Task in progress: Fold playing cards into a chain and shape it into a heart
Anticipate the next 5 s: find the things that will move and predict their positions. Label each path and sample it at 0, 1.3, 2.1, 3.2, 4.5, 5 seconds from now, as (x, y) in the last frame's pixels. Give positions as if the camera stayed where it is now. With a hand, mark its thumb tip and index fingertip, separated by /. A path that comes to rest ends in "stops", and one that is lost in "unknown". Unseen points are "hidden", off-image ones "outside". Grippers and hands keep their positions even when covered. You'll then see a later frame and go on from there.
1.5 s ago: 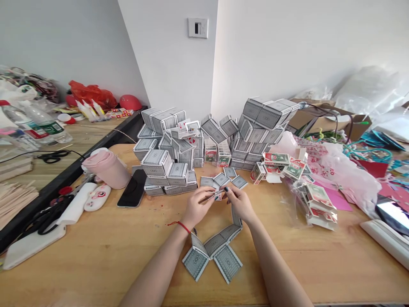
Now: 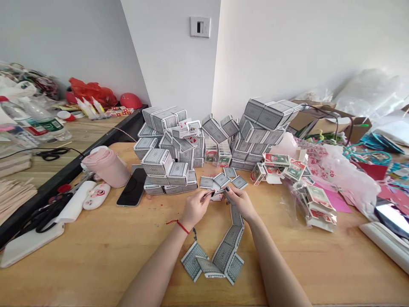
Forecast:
chain of folded playing cards: (224, 254) (221, 239) (217, 236) (213, 234) stops
left hand: (211, 197)/(213, 194) (220, 206)/(229, 201) (223, 201)/(227, 203) stops
right hand: (228, 189)/(225, 200) (236, 183)/(226, 179) (235, 181)/(222, 176) (235, 183)/(226, 181) (238, 183)/(228, 179) (234, 184)/(226, 180)

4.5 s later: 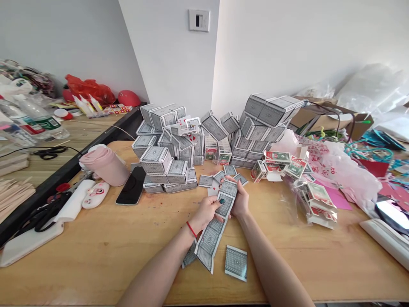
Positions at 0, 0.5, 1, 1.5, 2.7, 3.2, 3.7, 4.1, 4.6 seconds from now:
chain of folded playing cards: (213, 232) (212, 232) (213, 233) (212, 234) (211, 231) (213, 235) (221, 239) (227, 243) (243, 241)
left hand: (226, 201)/(229, 204) (224, 199)/(229, 201) (224, 199)/(228, 202) (224, 196)/(227, 197) (214, 191)/(215, 188) (222, 206)/(227, 191) (209, 189)/(213, 184) (212, 189)/(215, 183) (204, 181)/(210, 180)
right hand: (238, 181)/(229, 177) (235, 182)/(226, 178) (234, 182)/(225, 179) (233, 183)/(223, 180) (236, 181)/(227, 180) (233, 181)/(226, 185) (222, 188)/(220, 187) (224, 188)/(222, 191) (221, 191)/(219, 194)

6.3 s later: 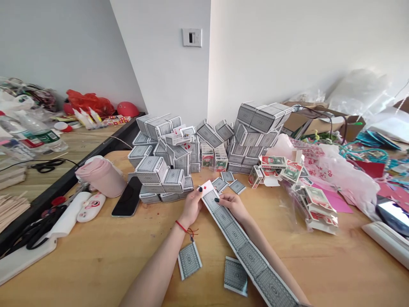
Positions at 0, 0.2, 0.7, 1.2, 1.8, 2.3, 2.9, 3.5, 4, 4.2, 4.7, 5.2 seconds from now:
chain of folded playing cards: (246, 253) (241, 254) (238, 254) (236, 255) (235, 254) (237, 255) (237, 257) (235, 255) (232, 256) (232, 256) (219, 230) (217, 200)
left hand: (202, 188)/(211, 188) (204, 188)/(208, 193) (201, 186)/(205, 183) (201, 188)/(205, 186) (208, 194)/(210, 189) (211, 198)/(211, 201) (215, 206)/(219, 198) (214, 195)/(216, 201) (210, 192)/(207, 204) (210, 193)/(207, 205) (210, 193)/(215, 193) (206, 198)/(211, 188)
right hand: (217, 201)/(217, 203) (215, 199)/(213, 200) (213, 197)/(204, 206) (212, 200)/(203, 204) (214, 197)/(205, 205) (213, 200)/(208, 202) (217, 199)/(208, 205) (211, 198)/(207, 200) (215, 195)/(210, 197) (214, 195)/(209, 198) (247, 184)/(236, 183) (253, 184)/(250, 178)

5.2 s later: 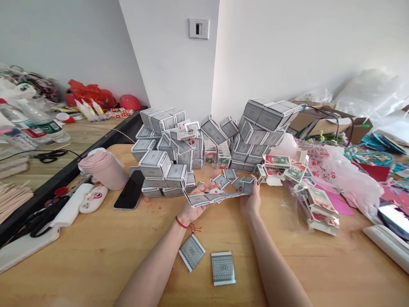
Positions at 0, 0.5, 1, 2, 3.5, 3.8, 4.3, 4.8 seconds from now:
chain of folded playing cards: (219, 197) (218, 193) (223, 206) (216, 227) (211, 241) stops
red diamond playing card: hidden hidden hidden (217, 194) (231, 186) (231, 188) (232, 191) (234, 191)
left hand: (208, 194)/(214, 185) (208, 196)/(215, 185) (216, 205)/(218, 199) (209, 195)/(210, 184) (207, 187)/(209, 189) (207, 187)/(209, 187) (208, 188)/(210, 191) (209, 189)/(210, 191)
right hand: (255, 183)/(252, 177) (253, 186)/(251, 182) (248, 191)/(245, 187) (218, 201)/(224, 194) (243, 189)/(238, 188) (242, 191)/(237, 190) (245, 193)/(237, 190) (247, 192)/(238, 190)

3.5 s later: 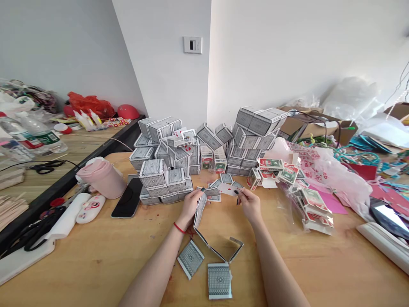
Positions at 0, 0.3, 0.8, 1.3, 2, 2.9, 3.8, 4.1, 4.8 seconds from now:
right hand: (239, 192)/(235, 191) (239, 194)/(234, 194) (242, 197)/(234, 194) (244, 196)/(235, 194) (244, 195)/(235, 193) (242, 194)/(233, 193) (235, 196)/(225, 194) (234, 196)/(225, 194) (231, 195)/(224, 195)

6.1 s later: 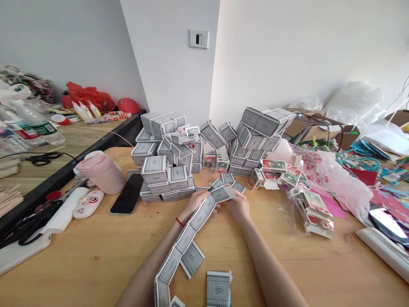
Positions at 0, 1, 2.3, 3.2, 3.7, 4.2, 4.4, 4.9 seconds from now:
chain of folded playing cards: (182, 243) (184, 241) (177, 235) (200, 253) stops
folded playing card square: (192, 259) (192, 259) (187, 254) (222, 198) (219, 202) stops
folded playing card square: (218, 289) (218, 289) hidden (230, 201) (232, 207) (234, 207) (235, 203) (232, 197)
left hand: (212, 192)/(216, 195) (213, 193)/(216, 195) (205, 189)/(212, 191) (206, 189)/(208, 199) stops
right hand: (229, 194)/(222, 189) (223, 198)/(215, 188) (199, 289)/(191, 276) (221, 201)/(225, 191) (232, 190)/(230, 191) (234, 210)/(238, 193) (233, 205)/(238, 195) (231, 199)/(232, 196)

